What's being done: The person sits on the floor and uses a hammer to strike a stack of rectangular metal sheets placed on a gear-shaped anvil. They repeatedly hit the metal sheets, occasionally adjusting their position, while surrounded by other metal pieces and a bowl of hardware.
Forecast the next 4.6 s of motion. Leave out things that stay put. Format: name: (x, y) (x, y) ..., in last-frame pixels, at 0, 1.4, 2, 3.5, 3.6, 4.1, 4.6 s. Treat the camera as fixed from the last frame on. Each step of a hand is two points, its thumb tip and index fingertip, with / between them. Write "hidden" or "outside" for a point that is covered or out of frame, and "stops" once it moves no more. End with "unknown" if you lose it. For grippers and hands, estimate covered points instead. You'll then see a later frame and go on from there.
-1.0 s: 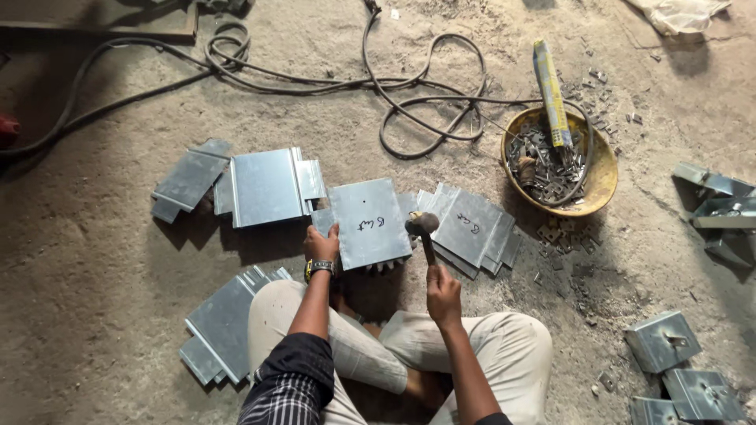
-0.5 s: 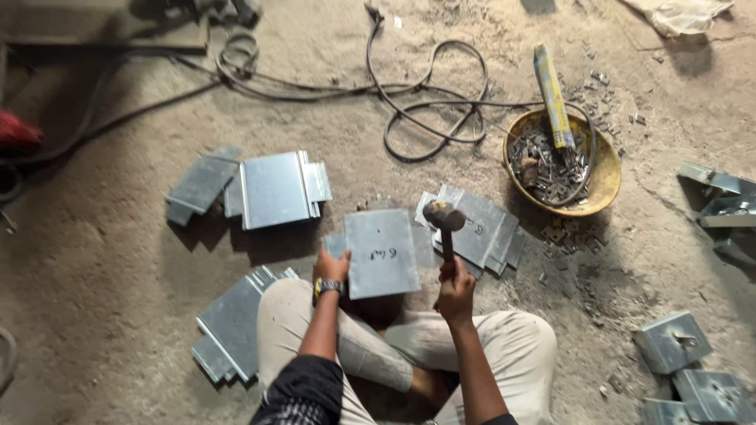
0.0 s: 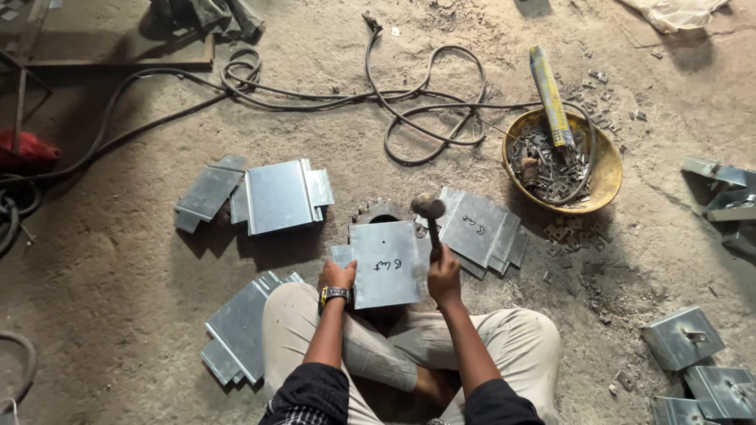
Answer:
hammer with wooden handle: (433, 233) (424, 246) (445, 241) (425, 251) (433, 246) (419, 261) (438, 317)
flat metal sheet with tabs and black handwriting: (384, 263) (364, 245) (361, 241) (372, 241) (373, 235) (370, 239) (396, 231)
left hand: (354, 265)/(333, 267) (333, 244)/(313, 253) (332, 242)/(312, 251) (344, 240)/(323, 246) (345, 241)/(323, 247) (345, 241)/(325, 246) (360, 228)/(356, 219)
right hand: (435, 252)/(434, 253) (429, 258)/(426, 270) (442, 261)/(439, 263) (426, 269)/(421, 279) (428, 275)/(429, 268) (419, 275)/(424, 279) (424, 303)/(428, 318)

